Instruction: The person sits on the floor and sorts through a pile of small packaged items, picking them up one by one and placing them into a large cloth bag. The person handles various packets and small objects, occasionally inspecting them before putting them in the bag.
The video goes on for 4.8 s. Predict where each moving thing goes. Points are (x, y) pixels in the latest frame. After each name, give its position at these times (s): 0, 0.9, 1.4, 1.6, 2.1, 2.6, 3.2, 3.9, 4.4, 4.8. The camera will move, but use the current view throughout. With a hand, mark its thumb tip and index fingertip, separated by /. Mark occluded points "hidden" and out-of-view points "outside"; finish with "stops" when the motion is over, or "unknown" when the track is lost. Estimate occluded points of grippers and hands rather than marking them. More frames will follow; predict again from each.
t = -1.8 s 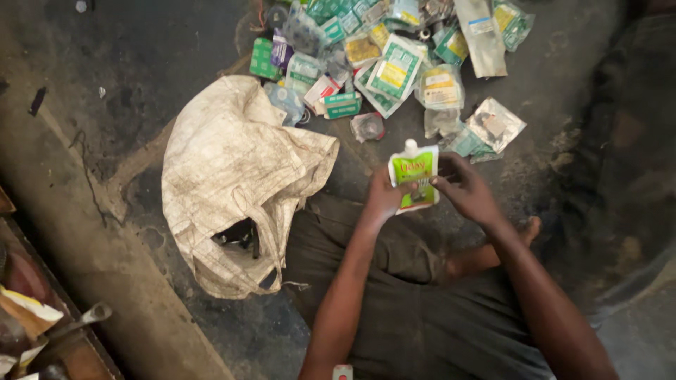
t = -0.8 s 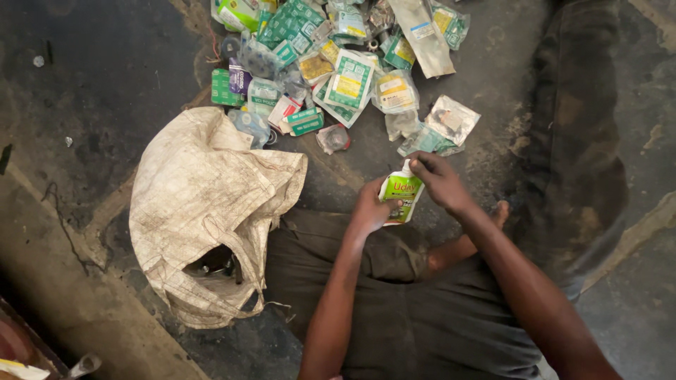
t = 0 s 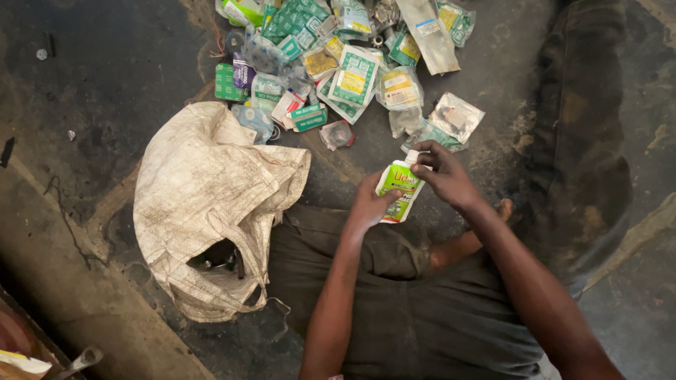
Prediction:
green spouted pouch with white cap: (399, 190) (400, 183) (400, 179) (400, 180) (401, 181) (401, 183) (400, 185) (312, 225) (222, 258) (222, 258)
left hand: (402, 193)/(401, 175) (401, 189)/(398, 171) (401, 187)/(395, 169) (402, 186)/(396, 166) (403, 186)/(398, 167) (403, 187)/(399, 168) (404, 188)/(400, 173) (329, 197)/(328, 179) (343, 180)/(348, 166) (372, 160)/(385, 165)
right hand: (412, 169)/(411, 152) (415, 171)/(413, 151) (416, 173)/(410, 157) (413, 171)/(408, 156) (412, 173)/(406, 160) (412, 168)/(412, 146) (414, 166)/(415, 151) (345, 201)/(344, 185) (256, 255)/(241, 232) (394, 177)/(391, 158)

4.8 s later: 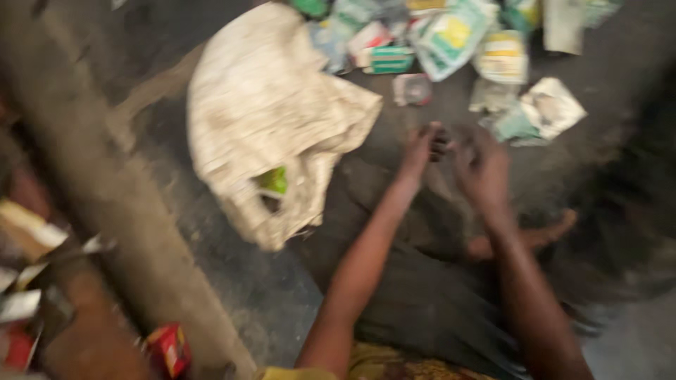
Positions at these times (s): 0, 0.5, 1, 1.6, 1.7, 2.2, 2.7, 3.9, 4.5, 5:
silver foil packet: (552, 108) (510, 116) (461, 140) (475, 147) (480, 144) (493, 144) (490, 132) stops
small green and yellow packet with pale teal back: (511, 125) (484, 127) (455, 149) (424, 165) (424, 165) (444, 163) (451, 155) (488, 144) (465, 152) (460, 157)
left hand: (433, 124)/(442, 134) (422, 125)/(430, 130) (435, 131)/(445, 134) (414, 140)/(424, 141) (414, 140)/(427, 139) (447, 142)/(446, 134) (437, 141)/(435, 122) (415, 135)/(418, 117) (447, 144)/(451, 138) (442, 137)/(452, 128)
right hand: (465, 147)/(470, 125) (484, 144)/(505, 107) (459, 161)/(464, 130) (471, 161)/(494, 130) (477, 158)/(498, 133) (501, 148)/(504, 136) (504, 142)/(518, 128) (492, 144)/(484, 141) (467, 155)/(461, 151) (450, 157)/(460, 149)

